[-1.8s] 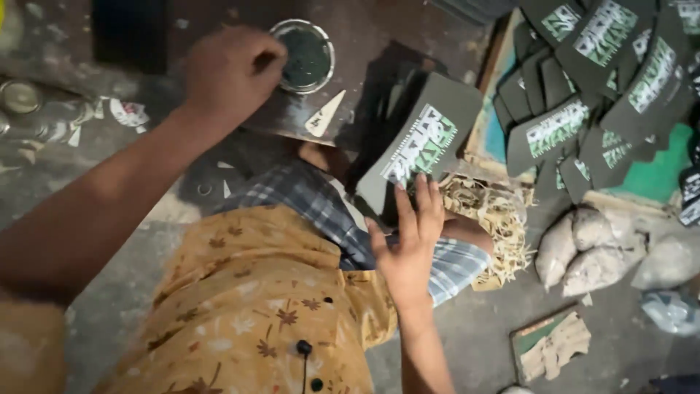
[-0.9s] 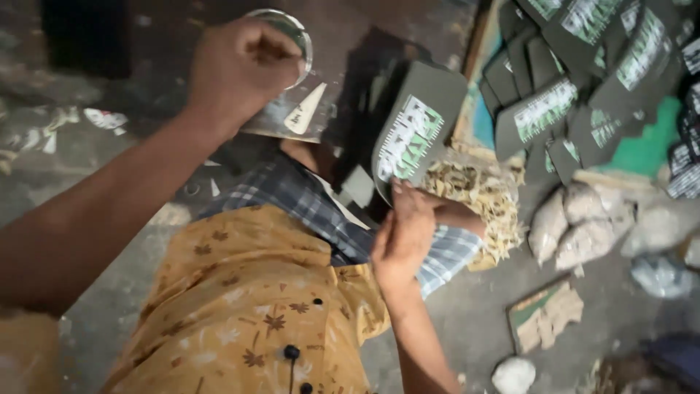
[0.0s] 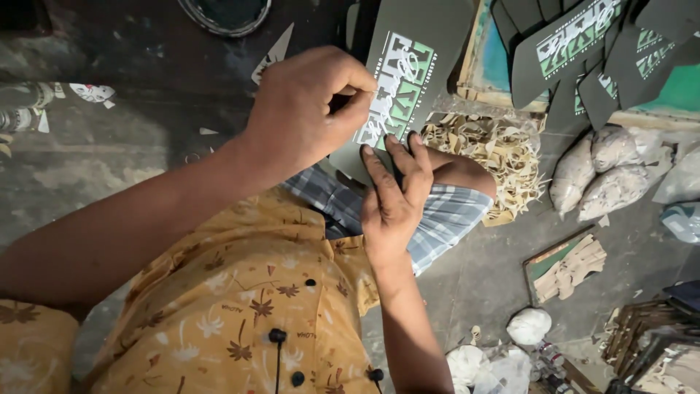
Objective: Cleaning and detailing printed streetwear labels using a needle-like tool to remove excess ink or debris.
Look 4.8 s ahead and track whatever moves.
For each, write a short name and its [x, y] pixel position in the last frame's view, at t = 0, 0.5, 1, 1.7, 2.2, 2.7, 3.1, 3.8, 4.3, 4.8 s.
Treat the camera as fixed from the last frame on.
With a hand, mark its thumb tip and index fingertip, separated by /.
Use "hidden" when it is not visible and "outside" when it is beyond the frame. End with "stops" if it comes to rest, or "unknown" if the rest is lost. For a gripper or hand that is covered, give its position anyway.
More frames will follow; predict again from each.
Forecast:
thin needle tool: [375, 91] [374, 94] [373, 89] [372, 88] [372, 94] [373, 90] [350, 67] [328, 47] [309, 30] [392, 68]
left hand: [369, 94]/[364, 88] [365, 96]/[361, 93] [364, 95]/[360, 91] [363, 96]/[360, 92] [364, 102]/[359, 98] [364, 93]/[359, 90] [331, 65]/[330, 65] outside [293, 25]/[286, 24] [384, 69]/[375, 62]

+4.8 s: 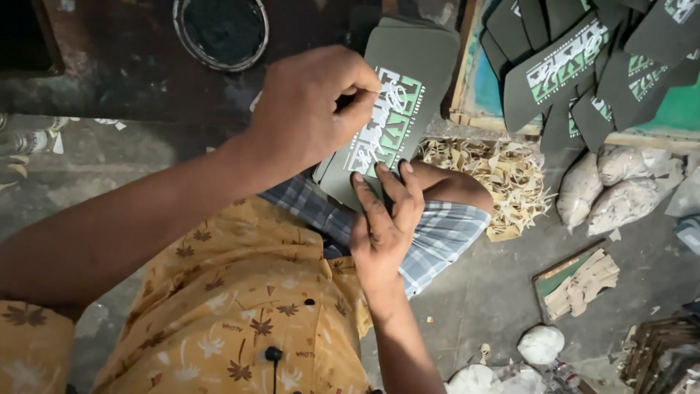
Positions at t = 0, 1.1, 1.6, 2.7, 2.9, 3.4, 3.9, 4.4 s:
thin needle tool: [382, 92] hidden hidden [417, 88] [415, 84] [377, 133] [363, 138] [362, 138]
dark green printed label: [386, 120] [373, 127] [375, 134] [396, 126] [395, 124] [404, 107] [395, 106] [395, 105]
left hand: [375, 93]/[366, 87] [201, 27]/[197, 23] [213, 30]/[208, 28] [408, 85]/[402, 81] [409, 84]/[401, 78] [373, 128]/[366, 127] [358, 136]/[351, 135] [358, 138]/[351, 136]
right hand: [368, 215]/[356, 180] [368, 220]/[352, 187] [368, 223]/[355, 189] [369, 214]/[357, 182] [367, 216]/[355, 183] [359, 198]/[366, 169] [355, 197]/[358, 173] [355, 196]/[359, 172]

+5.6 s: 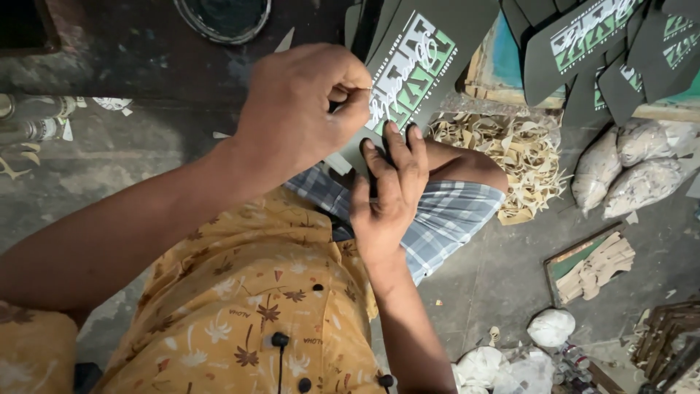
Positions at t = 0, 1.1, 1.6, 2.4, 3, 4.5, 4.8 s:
thin needle tool: [370, 90] [370, 88] [303, 58] [327, 71] [344, 80] [369, 82] [370, 86]
dark green printed label: [409, 69] [408, 67] [452, 35] outside stops
left hand: [366, 90]/[354, 90] [360, 86]/[348, 89] [284, 55]/[275, 53] outside [329, 73]/[323, 68] [365, 86]/[357, 80] [362, 83]/[355, 80]
right hand: [365, 174]/[367, 148] [364, 174]/[364, 146] [677, 12]/outside [357, 180]/[364, 148] [353, 169]/[361, 138] [379, 184]/[369, 144] [380, 181]/[370, 144]

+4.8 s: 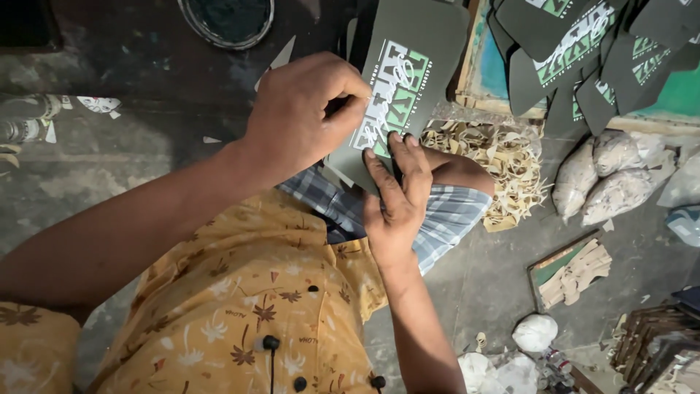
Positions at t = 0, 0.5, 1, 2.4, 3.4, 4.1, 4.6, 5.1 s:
thin needle tool: [370, 100] [369, 97] [367, 101] [367, 102] hidden [362, 63] [385, 75] [382, 72]
left hand: [362, 96]/[356, 94] [362, 99]/[355, 96] [358, 103]/[354, 100] [358, 103]/[351, 100] [217, 10]/[211, 8] [357, 63]/[352, 59] [377, 72]/[370, 70] [377, 69]/[368, 69]
right hand: [377, 190]/[368, 154] [376, 188]/[367, 154] [375, 188]/[366, 154] [375, 192]/[366, 153] [375, 192]/[366, 163] [368, 202]/[361, 164] stops

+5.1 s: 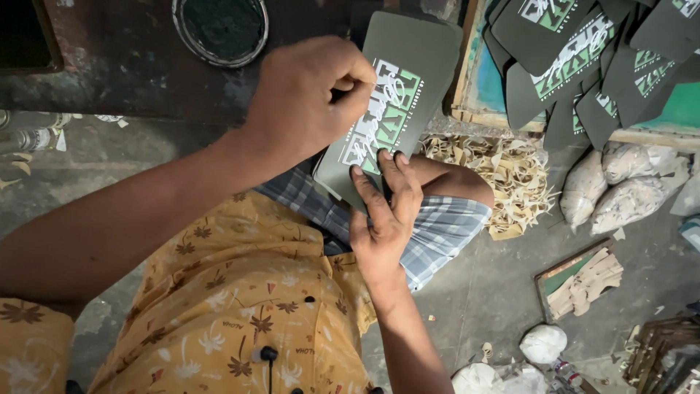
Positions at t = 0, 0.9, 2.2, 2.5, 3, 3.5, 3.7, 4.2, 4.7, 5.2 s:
thin needle tool: [374, 84] [412, 80] hidden hidden [344, 130] [350, 131] [350, 135] [350, 131] hidden hidden
dark green printed label: [384, 113] [383, 113] [384, 118] [381, 115] [388, 102] [391, 94] [391, 93] [392, 93] [385, 106] [384, 110]
left hand: [369, 81]/[359, 82] [402, 74]/[399, 74] [207, 27]/[203, 26] [203, 24]/[198, 22] [341, 125]/[330, 124] [347, 129]/[337, 129] [347, 129]/[337, 129] [346, 130]/[335, 132] [216, 44]/[211, 39] [215, 38]/[212, 37]
right hand: [365, 210]/[355, 172] [364, 209]/[357, 172] [359, 208]/[362, 179] [364, 208]/[358, 176] [352, 199]/[362, 161] [358, 195]/[360, 156] [357, 194]/[359, 156] [360, 193]/[360, 155] [358, 195]/[358, 162] [361, 194]/[358, 164]

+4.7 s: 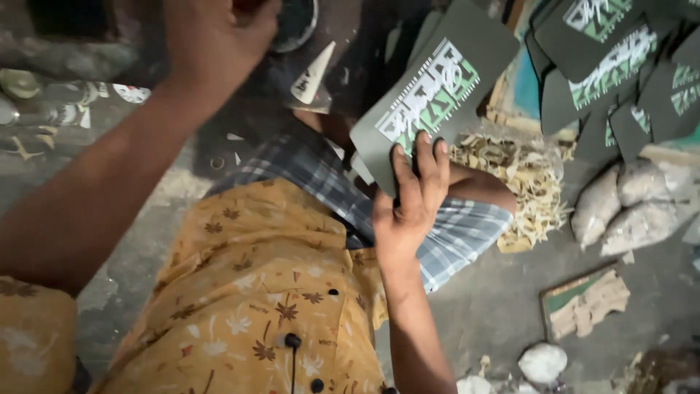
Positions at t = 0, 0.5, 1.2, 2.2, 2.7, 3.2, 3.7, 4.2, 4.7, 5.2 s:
thin needle tool: hidden hidden [371, 98] [398, 123] stops
left hand: [269, 17]/[265, 11] [265, 12]/[263, 10] [360, 89]/[355, 89] [393, 120]/[387, 117] [394, 118]/[387, 117] [392, 122]/[385, 120] [258, 9]/[257, 7] [268, 9]/[268, 5] [400, 125]/[393, 123] [396, 119]/[390, 119]

